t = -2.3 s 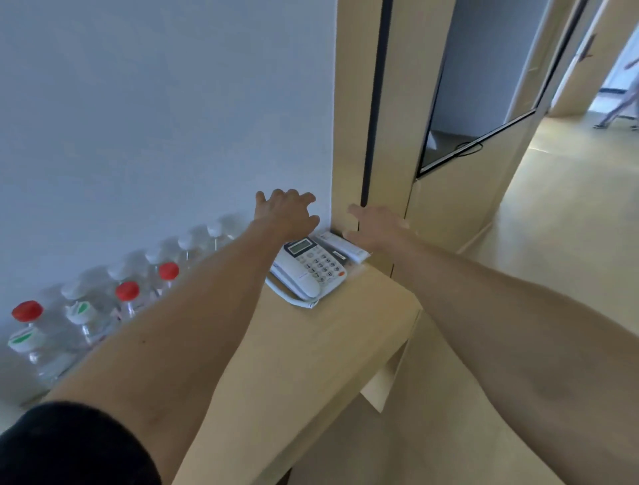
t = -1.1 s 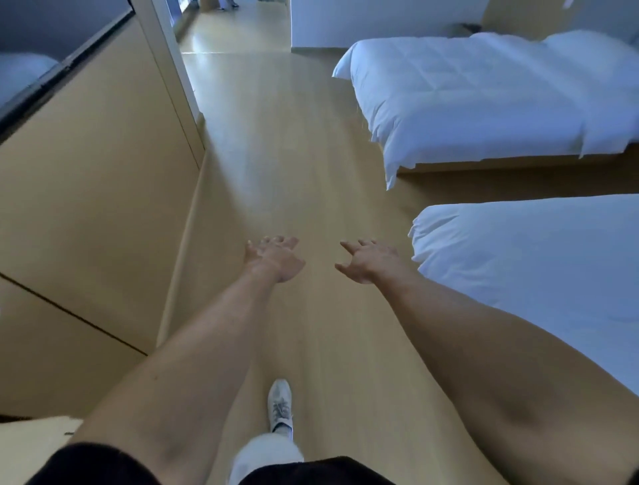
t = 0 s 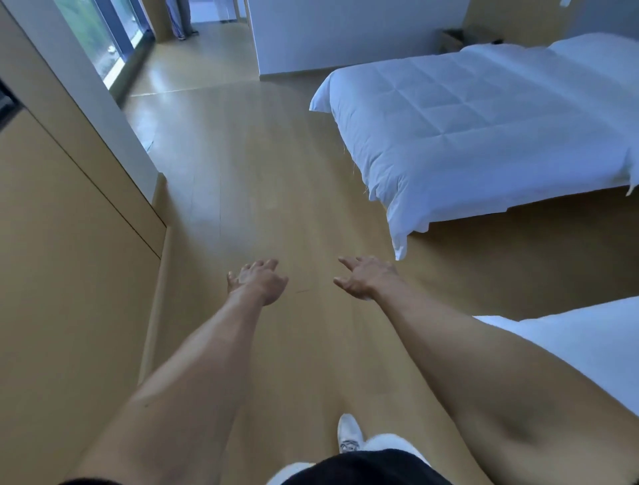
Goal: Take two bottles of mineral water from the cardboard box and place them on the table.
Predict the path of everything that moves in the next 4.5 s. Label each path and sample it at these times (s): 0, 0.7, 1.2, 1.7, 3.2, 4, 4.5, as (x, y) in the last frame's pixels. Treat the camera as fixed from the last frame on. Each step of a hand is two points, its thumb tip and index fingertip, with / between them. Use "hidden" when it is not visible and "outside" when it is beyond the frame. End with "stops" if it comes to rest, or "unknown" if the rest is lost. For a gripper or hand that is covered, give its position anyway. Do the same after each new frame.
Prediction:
left hand: (284, 275)/(275, 260) (268, 151)/(264, 148) (262, 107)/(260, 106) (265, 66)/(262, 66) (272, 15)/(271, 16) outside outside
right hand: (335, 276)/(342, 255) (299, 153)/(305, 145) (286, 106)/(291, 102) (283, 71)/(287, 69) (284, 19)/(289, 20) (310, 5)/(317, 6) (341, 2)/(348, 3)

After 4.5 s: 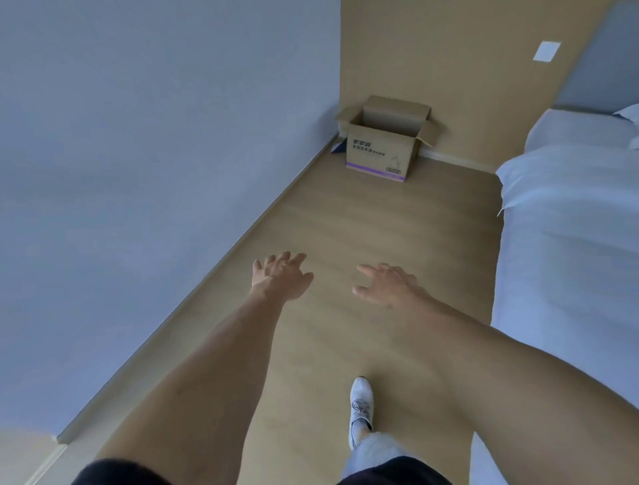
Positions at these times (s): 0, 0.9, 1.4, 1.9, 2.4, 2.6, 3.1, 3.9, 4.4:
left hand: (310, 271)/(304, 252) (354, 133)/(352, 129) (361, 100)/(361, 99) (375, 78)/(374, 78) (377, 73)/(377, 73) (376, 69)/(376, 71) (371, 88)/(371, 89) (365, 133)/(362, 131) (363, 137)/(360, 138)
right hand: (352, 287)/(359, 265) (382, 144)/(388, 136) (384, 105)/(390, 99) (393, 82)/(397, 80) (400, 76)/(405, 76) (398, 73)/(403, 74) (389, 89)/(394, 92) (377, 134)/(381, 131) (378, 142)/(378, 137)

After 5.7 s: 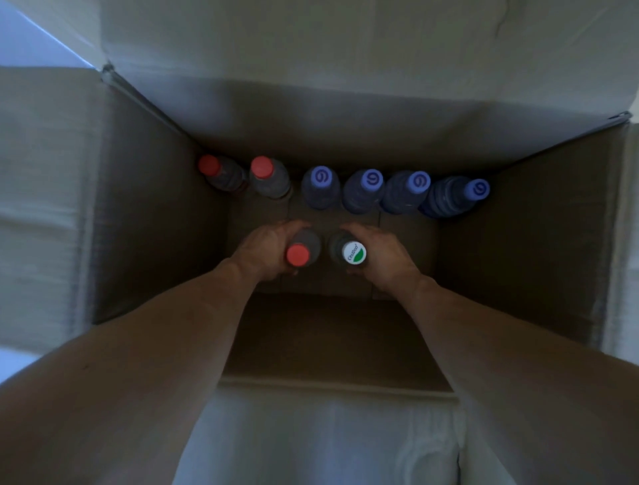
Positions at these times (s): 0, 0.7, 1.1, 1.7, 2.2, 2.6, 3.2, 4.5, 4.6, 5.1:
red-capped water bottle with red and white label: (303, 249) (312, 203) (413, 95) hidden hidden hidden hidden hidden hidden hidden
white-capped water bottle with green label: (347, 250) (390, 219) (599, 162) hidden hidden hidden hidden hidden hidden hidden
left hand: (295, 273)/(305, 223) (328, 222)/(345, 187) unknown
right hand: (350, 273)/(344, 226) (392, 218)/(392, 173) unknown

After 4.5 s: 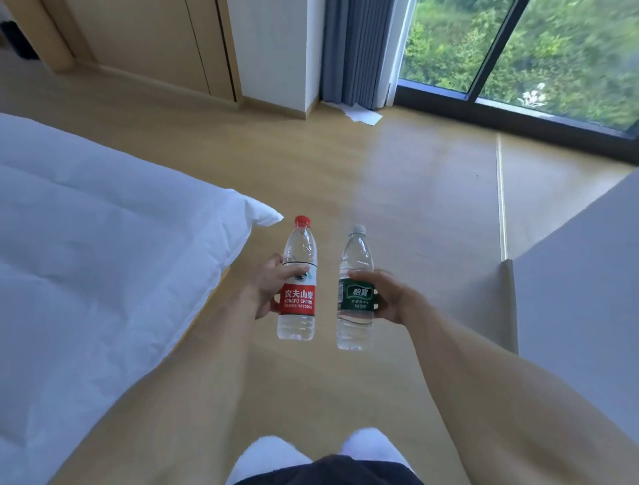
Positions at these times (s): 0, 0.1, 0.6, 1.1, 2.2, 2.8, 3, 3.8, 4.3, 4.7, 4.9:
red-capped water bottle with red and white label: (299, 281) (305, 260) (344, 185) (340, 129) (254, 55) (209, 40) (183, 32) (110, 14) (75, 2) outside outside
white-capped water bottle with green label: (355, 290) (358, 267) (382, 186) (364, 134) (270, 50) (222, 34) (196, 27) (124, 14) outside outside outside
left hand: (308, 269)/(301, 265) (315, 250)/(308, 247) (353, 171)/(342, 176) (349, 118)/(339, 123) (258, 46)/(249, 51) (211, 30)/(200, 35) (184, 23)/(175, 28) (111, 4)/(101, 12) outside outside outside
right hand: (345, 279)/(348, 277) (348, 256)/(352, 256) (374, 176)/(374, 179) (355, 125)/(357, 132) (264, 43)/(264, 48) (215, 28)/(214, 33) (189, 23)/(189, 25) (117, 8)/(118, 14) outside outside outside

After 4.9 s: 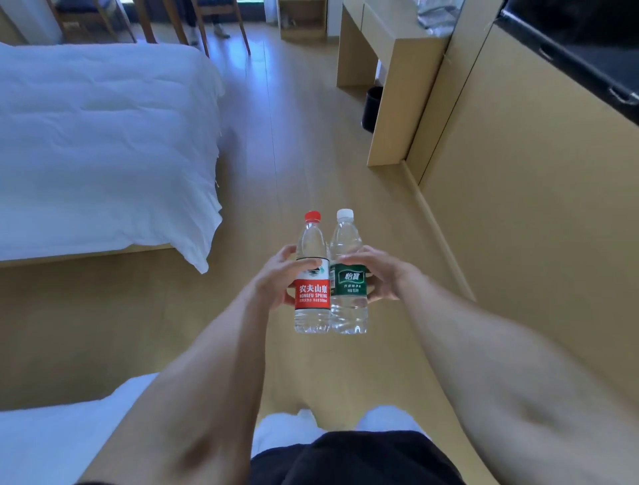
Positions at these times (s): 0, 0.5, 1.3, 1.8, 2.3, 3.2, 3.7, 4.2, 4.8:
red-capped water bottle with red and white label: (313, 275) (300, 190) (299, 96) (286, 51) (289, 28) outside outside outside outside
white-capped water bottle with green label: (348, 275) (328, 190) (324, 97) (309, 56) (308, 32) outside outside outside outside
left hand: (322, 267)/(309, 252) (307, 180)/(296, 175) (304, 84)/(295, 87) (290, 42)/(285, 45) (293, 19)/(288, 23) outside outside outside outside
right hand: (337, 264)/(343, 262) (319, 179)/(324, 181) (317, 88)/(321, 93) (303, 47)/(308, 53) (303, 23)/(307, 30) outside outside outside outside

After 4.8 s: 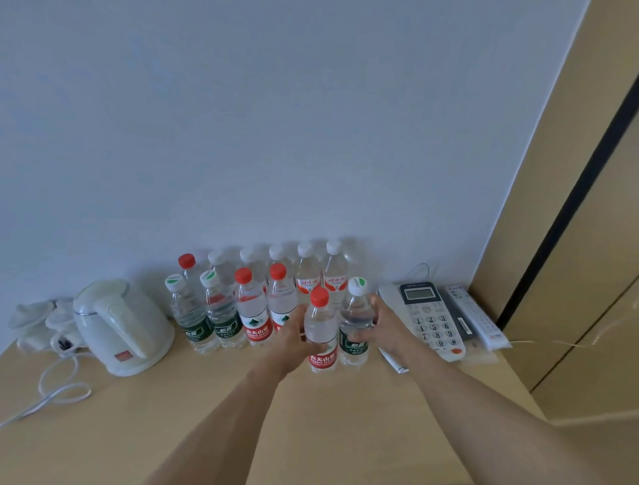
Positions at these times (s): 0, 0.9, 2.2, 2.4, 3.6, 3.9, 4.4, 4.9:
red-capped water bottle with red and white label: (321, 331) (318, 334) (311, 303) stops
white-capped water bottle with green label: (355, 323) (350, 330) (351, 326) (351, 317) (345, 302) (340, 297) stops
left hand: (328, 349)/(322, 311) (323, 313)/(321, 284) (313, 276)/(313, 255) (314, 274)/(310, 256) (307, 283)/(310, 261) (306, 282)/(310, 259) (308, 280)/(311, 261) (308, 271)/(310, 264)
right hand: (349, 343)/(354, 304) (343, 333)/(352, 302) (344, 328)/(352, 298) (345, 318)/(352, 290) (341, 299)/(349, 272) (337, 295)/(343, 269) stops

